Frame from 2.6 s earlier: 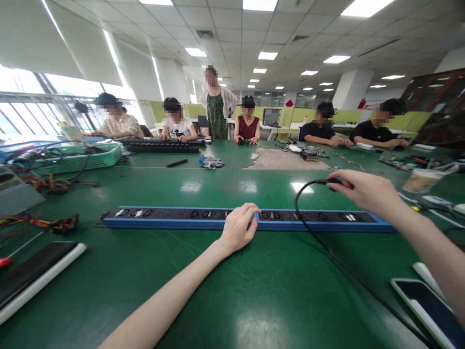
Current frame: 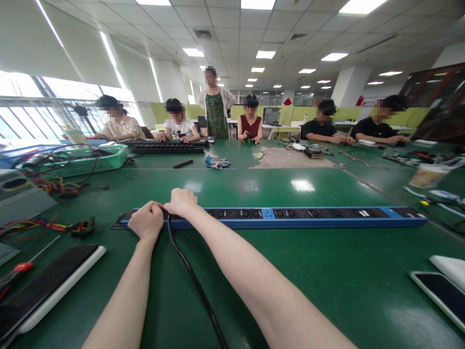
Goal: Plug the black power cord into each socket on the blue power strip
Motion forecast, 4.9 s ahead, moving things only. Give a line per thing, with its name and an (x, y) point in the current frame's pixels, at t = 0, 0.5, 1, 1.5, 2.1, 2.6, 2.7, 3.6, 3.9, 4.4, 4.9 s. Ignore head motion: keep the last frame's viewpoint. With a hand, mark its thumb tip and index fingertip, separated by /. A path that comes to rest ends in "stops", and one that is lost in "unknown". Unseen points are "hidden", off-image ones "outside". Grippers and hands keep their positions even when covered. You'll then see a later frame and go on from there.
black power cord: (191, 272) (196, 272) (194, 275) (190, 275) (186, 281) (189, 282) (190, 282) (184, 284) (184, 284) (185, 281) (206, 276)
right hand: (163, 207)/(174, 201) (169, 205)/(176, 201) (167, 205)/(175, 201) (163, 207)/(170, 204) (165, 208)/(168, 206) (165, 211)/(168, 207) (166, 211)/(168, 207) (161, 213)/(169, 209) (159, 215)/(172, 208) (156, 211)/(170, 206) (185, 199)/(195, 201)

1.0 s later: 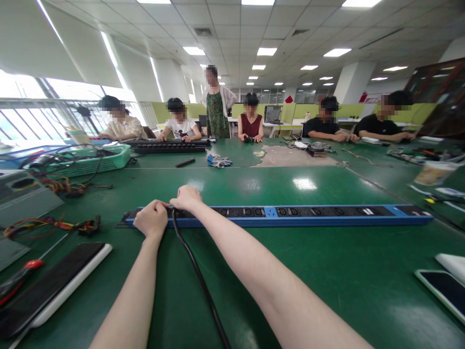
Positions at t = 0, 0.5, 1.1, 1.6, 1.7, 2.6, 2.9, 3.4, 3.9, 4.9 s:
black power cord: (198, 272) (194, 272) (191, 278) (194, 279) (195, 279) (189, 281) (189, 281) (190, 279) (210, 274) (270, 206)
right hand: (171, 204)/(179, 200) (167, 205)/(174, 202) (169, 207)/(172, 205) (169, 210)/(172, 206) (170, 210)/(172, 206) (165, 212)/(173, 207) (163, 213)/(176, 206) (161, 210)/(174, 205) (188, 198)/(199, 199) (205, 90)/(205, 86)

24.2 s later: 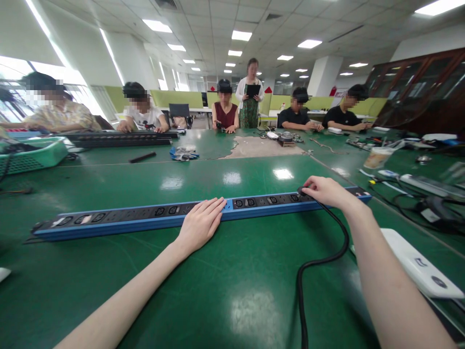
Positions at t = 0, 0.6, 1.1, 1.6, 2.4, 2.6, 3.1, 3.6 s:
black power cord: (334, 258) (329, 255) (312, 259) (268, 250) (265, 242) stops
right hand: (303, 190)/(304, 189) (290, 193)/(289, 193) (289, 185)/(286, 187) (289, 192)/(293, 189) (282, 185)/(287, 187) (280, 186)/(285, 187) stops

